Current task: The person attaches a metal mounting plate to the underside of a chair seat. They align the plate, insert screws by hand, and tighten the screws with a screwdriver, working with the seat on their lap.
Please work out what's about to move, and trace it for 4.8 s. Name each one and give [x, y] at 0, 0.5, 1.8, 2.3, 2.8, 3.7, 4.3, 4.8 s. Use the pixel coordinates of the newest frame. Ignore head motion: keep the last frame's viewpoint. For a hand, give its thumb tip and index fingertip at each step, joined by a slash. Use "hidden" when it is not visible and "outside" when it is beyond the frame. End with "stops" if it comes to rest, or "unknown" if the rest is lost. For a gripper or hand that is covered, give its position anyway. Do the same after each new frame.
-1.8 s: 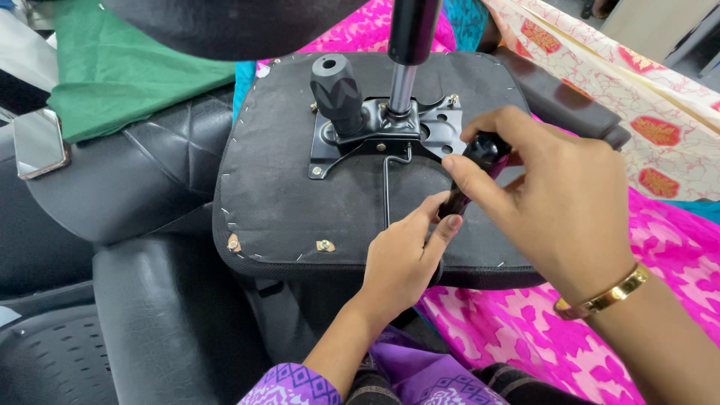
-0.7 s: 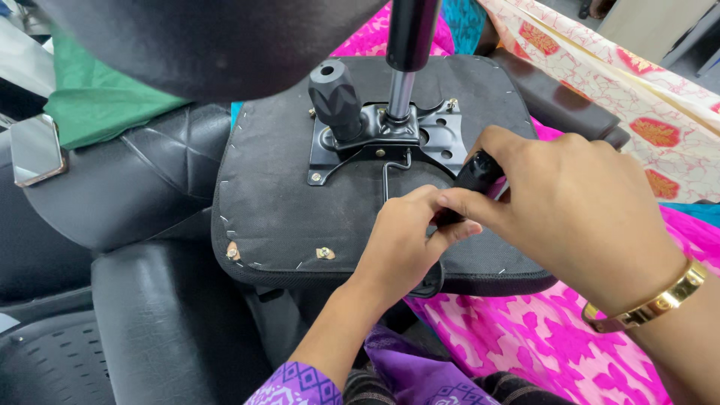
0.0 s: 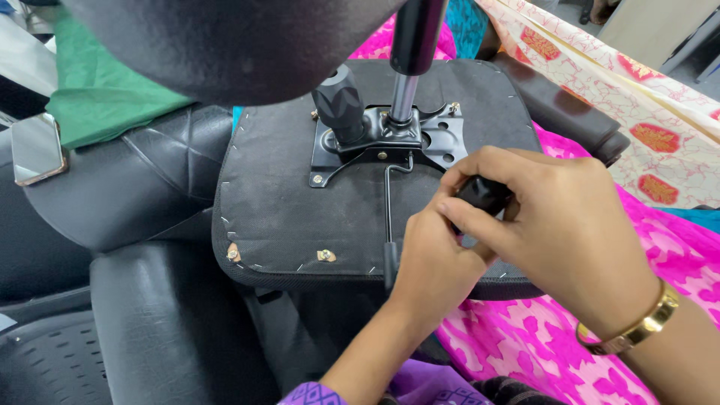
black-handled screwdriver: [478, 200] [479, 199] [483, 193] [487, 188] [579, 177] [542, 157] [528, 122] [532, 126]
left hand: [501, 235]/[483, 189] [505, 214]/[498, 212] [525, 198]/[512, 204] [503, 214]/[491, 222] [466, 211]/[473, 186] [452, 216]/[461, 172] [449, 219]/[458, 175] [450, 222]/[453, 198]
right hand: [443, 211]/[460, 188] [438, 197]/[467, 185] [449, 195]/[491, 181] [450, 188]/[500, 177] [590, 155]/[624, 154] [548, 142]/[587, 135] [536, 82]/[569, 71] [538, 90]/[603, 87]

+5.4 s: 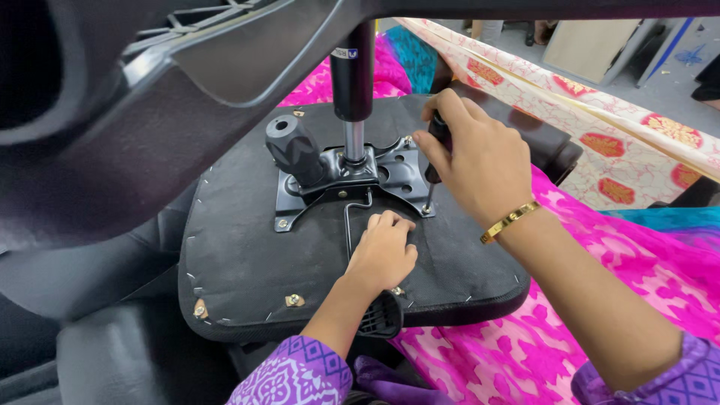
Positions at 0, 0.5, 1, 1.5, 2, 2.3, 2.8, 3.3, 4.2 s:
black-handled screwdriver: [434, 166] [438, 167] [441, 164] [457, 156] [452, 156] [443, 157] stops
left hand: [411, 248]/[411, 227] [410, 249]/[411, 230] [410, 252]/[414, 234] [411, 252]/[414, 234] [410, 253]/[413, 234] [410, 253]/[413, 234] [393, 242]/[381, 192] [394, 240]/[378, 195] [393, 240]/[380, 201]
right hand: [413, 135]/[432, 117] [435, 133]/[444, 105] [447, 123]/[460, 99] [461, 104]/[491, 99] [448, 123]/[482, 97] [433, 130]/[452, 94] [437, 125]/[475, 97] [439, 133]/[455, 99] [426, 121]/[451, 93]

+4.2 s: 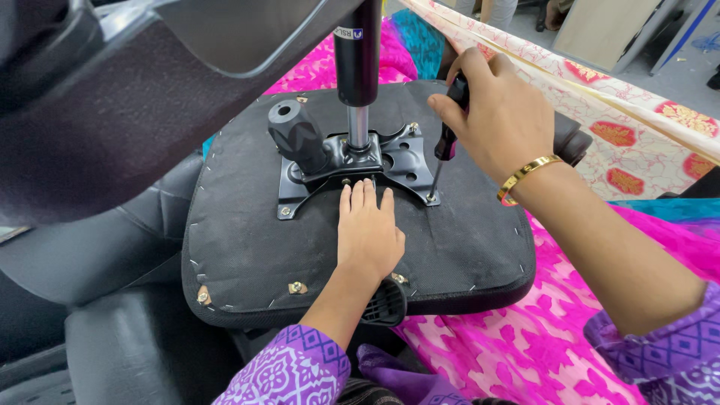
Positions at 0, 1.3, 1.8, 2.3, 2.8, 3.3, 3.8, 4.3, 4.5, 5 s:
black-handled screwdriver: [447, 143] [449, 144] [474, 155] [526, 220] [497, 234] [499, 203] [487, 196] [479, 180] [468, 159] [472, 148]
left hand: [396, 227]/[383, 188] [395, 226]/[382, 201] [396, 224]/[384, 195] [430, 233]/[424, 190] stops
right hand: [433, 103]/[460, 73] [442, 112]/[459, 85] [475, 123]/[513, 113] [562, 217]/[584, 219] [501, 250]/[531, 240] [512, 206]/[540, 189] [496, 204]/[525, 180] [489, 181]/[517, 152] [470, 148]/[495, 115] [470, 122]/[518, 109]

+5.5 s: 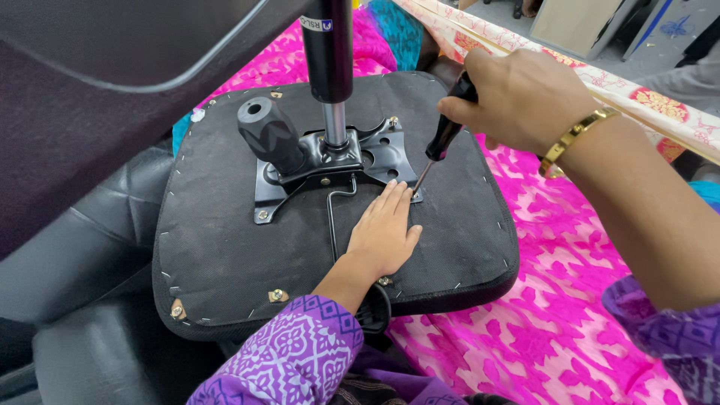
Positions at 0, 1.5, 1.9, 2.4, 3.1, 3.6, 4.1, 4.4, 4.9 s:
black-handled screwdriver: [442, 138] [432, 135] [431, 133] [442, 139] [434, 140] [440, 138] [428, 137] [420, 139] [451, 143]
left hand: [418, 228]/[406, 187] [420, 230]/[408, 189] [418, 230]/[406, 190] [419, 230]/[407, 190] [419, 228]/[406, 189] [419, 229]/[407, 189] [420, 229]/[407, 188] [419, 229]/[406, 188] [416, 231]/[396, 174]
right hand: [444, 107]/[489, 90] [431, 103]/[445, 79] [420, 104]/[450, 69] [431, 100]/[470, 90] [435, 111]/[444, 92] [433, 108]/[470, 82] [419, 106]/[419, 79] [408, 108]/[419, 90] [464, 123]/[472, 90]

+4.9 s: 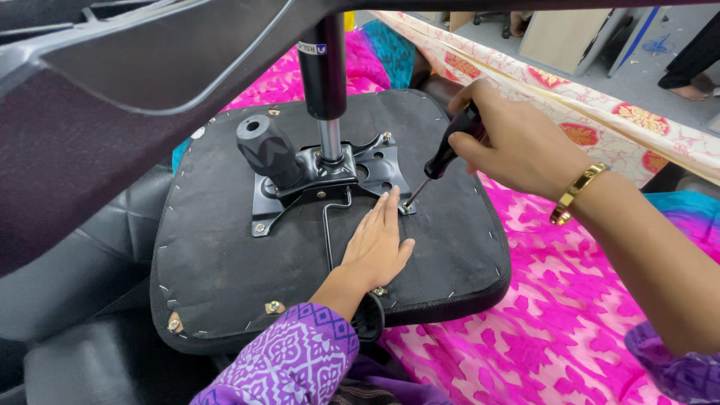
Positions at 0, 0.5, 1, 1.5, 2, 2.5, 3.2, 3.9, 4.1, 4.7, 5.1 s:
black-handled screwdriver: [442, 158] [444, 157] [442, 160] [438, 158] [430, 156] [438, 156] [426, 164] [434, 154] [426, 157] [418, 157] [428, 152]
left hand: [411, 242]/[391, 187] [414, 242]/[397, 185] [413, 242]/[394, 184] [413, 240]/[400, 186] [412, 241]/[404, 193] stops
right hand: [454, 139]/[461, 108] [445, 135]/[457, 110] [447, 139]/[459, 117] [437, 143]/[448, 118] [426, 136]/[439, 115] [434, 123]/[477, 120] [435, 139]/[446, 105] [428, 128]/[471, 129] [418, 138]/[452, 104] [403, 130]/[420, 105] [415, 118]/[441, 97]

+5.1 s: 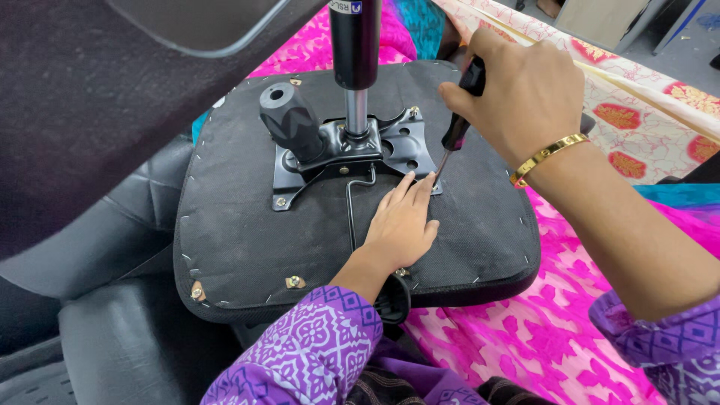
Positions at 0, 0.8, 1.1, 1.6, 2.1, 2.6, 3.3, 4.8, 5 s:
black-handled screwdriver: [458, 127] [455, 125] [459, 125] [449, 120] [442, 124] [447, 122] [462, 115] [487, 237] [448, 243]
left hand: [434, 225]/[429, 173] [435, 222]/[427, 173] [433, 223]/[427, 174] [433, 222]/[425, 172] [432, 222]/[424, 171] [433, 223]/[426, 172] [432, 222]/[427, 173] [413, 236]/[414, 216] [403, 245]/[406, 229]
right hand: [445, 89]/[477, 65] [449, 104]/[488, 79] [446, 101]/[502, 74] [431, 103]/[441, 55] [449, 102]/[426, 53] [458, 95]/[440, 52] [474, 85]/[482, 51] [495, 283]/[514, 275] [447, 280]/[473, 275]

